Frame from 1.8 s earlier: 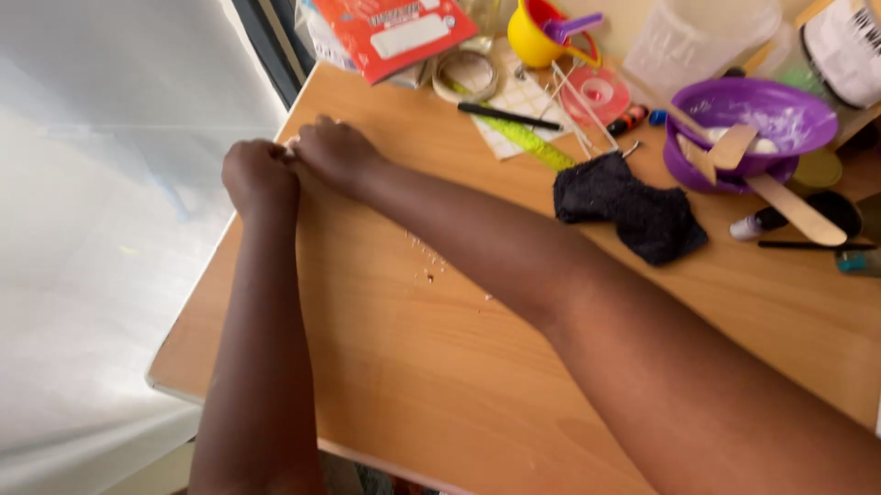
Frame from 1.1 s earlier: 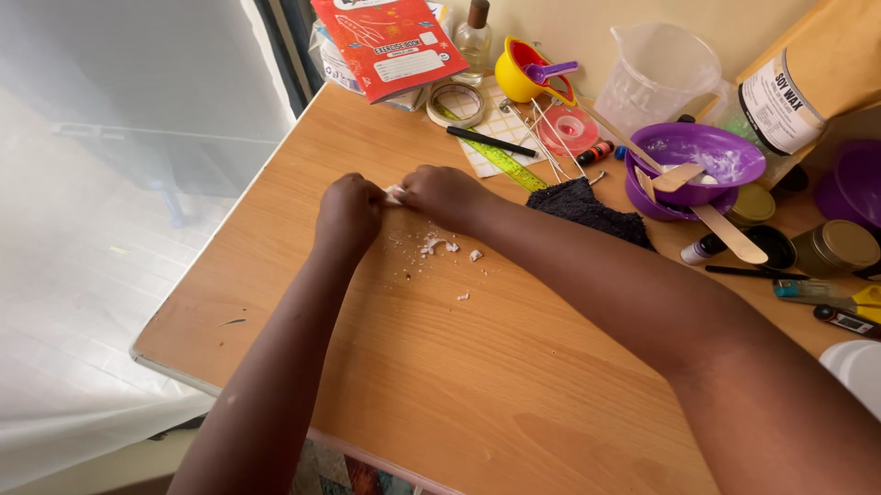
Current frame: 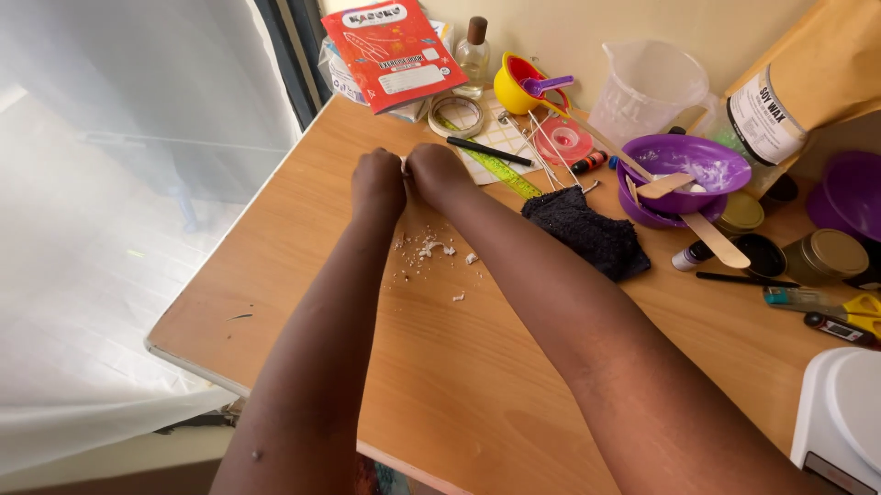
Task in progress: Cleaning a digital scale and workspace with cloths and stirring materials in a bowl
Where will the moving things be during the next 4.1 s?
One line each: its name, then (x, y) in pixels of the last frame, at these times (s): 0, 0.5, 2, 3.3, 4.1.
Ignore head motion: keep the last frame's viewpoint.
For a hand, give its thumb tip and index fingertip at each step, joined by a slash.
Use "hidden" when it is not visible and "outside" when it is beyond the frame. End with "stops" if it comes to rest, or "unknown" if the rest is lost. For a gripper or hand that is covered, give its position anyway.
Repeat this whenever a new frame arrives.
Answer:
white wipe: (403, 166) (408, 188) hidden (292, 207) (431, 161)
left hand: (388, 184)/(385, 179) (390, 197)/(393, 190) (368, 174)/(377, 174) (314, 240)/(310, 233) (418, 168)/(411, 165)
right hand: (412, 168)/(417, 170) (422, 190)/(425, 192) (390, 171)/(393, 177) (313, 227)/(304, 233) (440, 158)/(447, 165)

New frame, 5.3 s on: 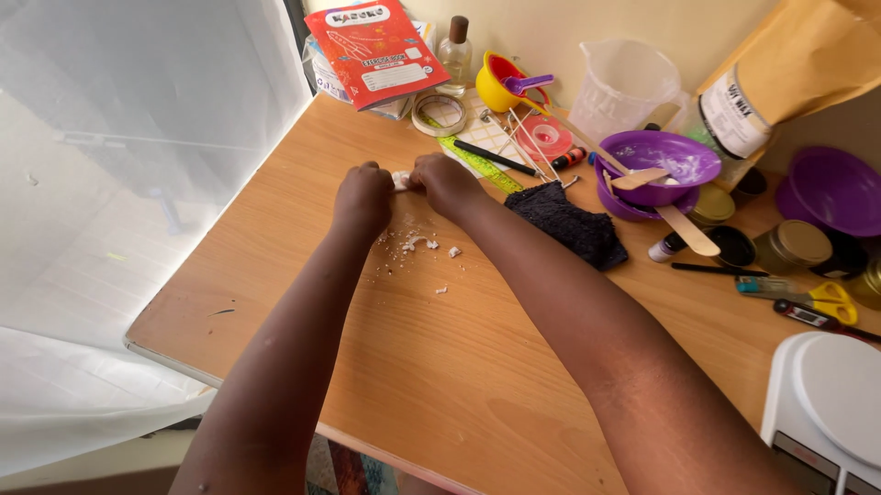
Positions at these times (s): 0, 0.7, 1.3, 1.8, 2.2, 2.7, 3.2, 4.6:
white wipe: (401, 180) (378, 189) (396, 234) (373, 200) (378, 219) (400, 181) (396, 175) (406, 233)
left hand: (386, 195)/(384, 192) (358, 200)/(367, 198) (393, 271)/(394, 263) (346, 212)/(358, 205) (364, 237)/(372, 235) (365, 177)/(373, 175) (359, 171)/(370, 167) (394, 247)/(399, 239)
right hand: (423, 180)/(418, 194) (405, 185)/(394, 194) (407, 232)/(411, 243) (402, 194)/(389, 208) (399, 216)/(397, 232) (384, 225)/(385, 234) (379, 231)/(383, 229) (423, 219)/(409, 233)

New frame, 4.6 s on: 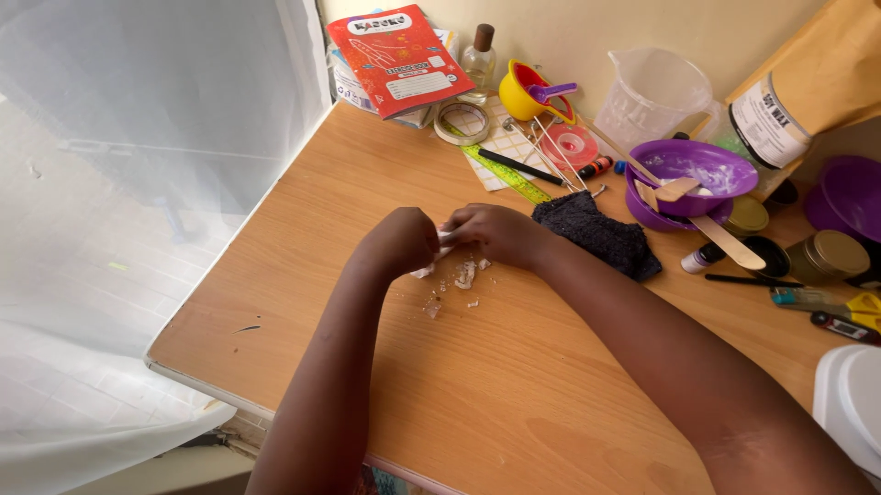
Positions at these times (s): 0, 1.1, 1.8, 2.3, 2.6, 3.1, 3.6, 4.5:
white wipe: (439, 247) (459, 284) (454, 297) (460, 284) (485, 279) (490, 276) (492, 268) (499, 249)
left hand: (426, 262)/(430, 253) (446, 271)/(462, 274) (443, 273)/(462, 274) (442, 260)/(459, 261) (452, 257)/(460, 253) (481, 266)/(480, 255) (481, 240)/(479, 238) (476, 204)/(472, 211)
right hand: (457, 234)/(442, 248) (484, 299)/(480, 297) (460, 321)/(460, 305) (476, 294)/(471, 299) (508, 273)/(491, 255) (505, 264)/(500, 260) (503, 274)/(502, 257) (544, 236)/(538, 233)

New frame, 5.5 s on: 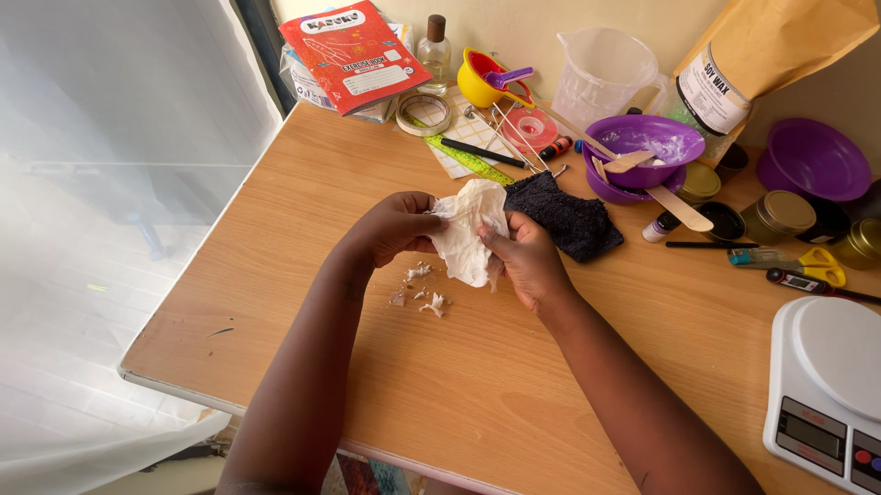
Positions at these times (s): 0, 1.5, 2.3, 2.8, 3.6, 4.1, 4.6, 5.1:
white wipe: (469, 231) (438, 230) stops
left hand: (451, 226)/(452, 219) (391, 183)/(391, 184) (385, 180)/(384, 182) (409, 199)/(405, 191) (411, 221)/(414, 212) (406, 205)/(404, 205) stops
right hand: (475, 226)/(480, 215) (409, 293)/(414, 308) (453, 221)/(444, 223) (462, 227)/(452, 214) (420, 267)/(401, 263) (415, 289)/(401, 296) (441, 324)/(429, 329) (444, 227)/(439, 219)

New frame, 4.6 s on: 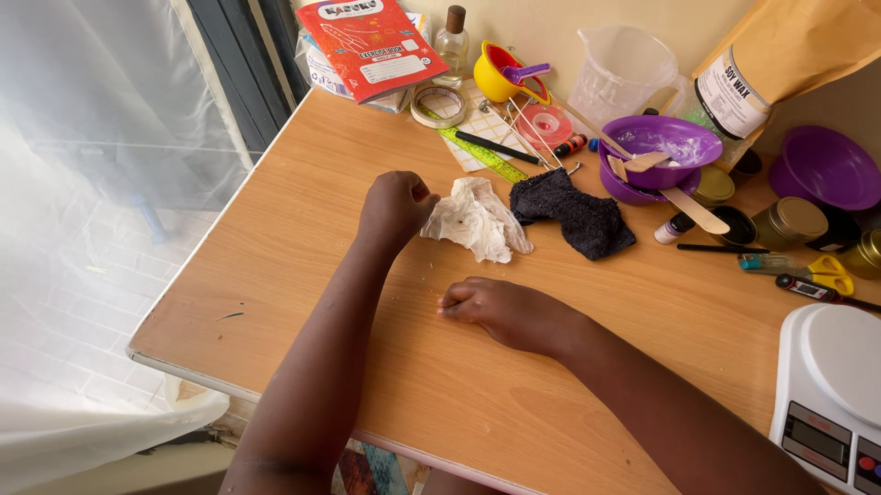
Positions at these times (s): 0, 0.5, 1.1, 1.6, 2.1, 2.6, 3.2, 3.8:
white wipe: (475, 219) (475, 219) (475, 219) (475, 219) (475, 219) (475, 219) (462, 206) (469, 209)
left hand: (431, 200)/(424, 200) (427, 198)/(420, 199) (430, 196)/(418, 198) (422, 186)/(416, 192) (427, 188)/(419, 195) (427, 189)/(418, 195) (460, 228)/(430, 197) (447, 251)/(448, 210)
right hand: (457, 315)/(444, 321) (460, 220)/(456, 211) (476, 216)/(467, 215) (409, 293)/(408, 281) (497, 273)/(484, 276) (456, 310)/(451, 317) (472, 234)/(474, 236) (490, 233)/(474, 228)

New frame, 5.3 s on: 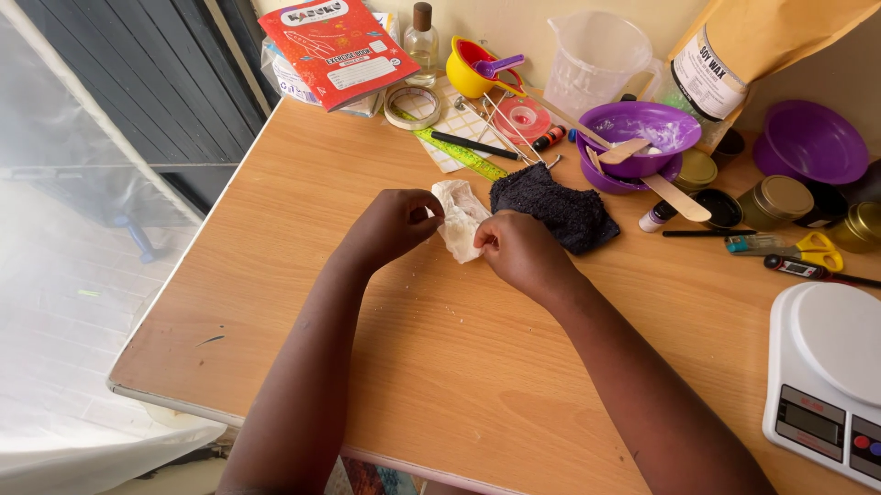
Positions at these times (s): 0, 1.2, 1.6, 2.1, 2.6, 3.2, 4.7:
white wipe: (461, 219) (459, 220) (452, 222) (439, 218) (378, 255) (459, 299) (484, 273)
left hand: (432, 225)/(442, 219) (438, 224)/(436, 223) (427, 212)/(417, 205) (347, 162)/(343, 170) (344, 164)/(343, 171) (354, 166)/(345, 169) (329, 163)/(328, 169)
right hand: (488, 248)/(483, 248) (464, 220)/(460, 201) (441, 245)/(436, 222) (446, 237)/(450, 235) (379, 274)/(367, 275) (466, 336)/(438, 307) (492, 276)/(483, 261)

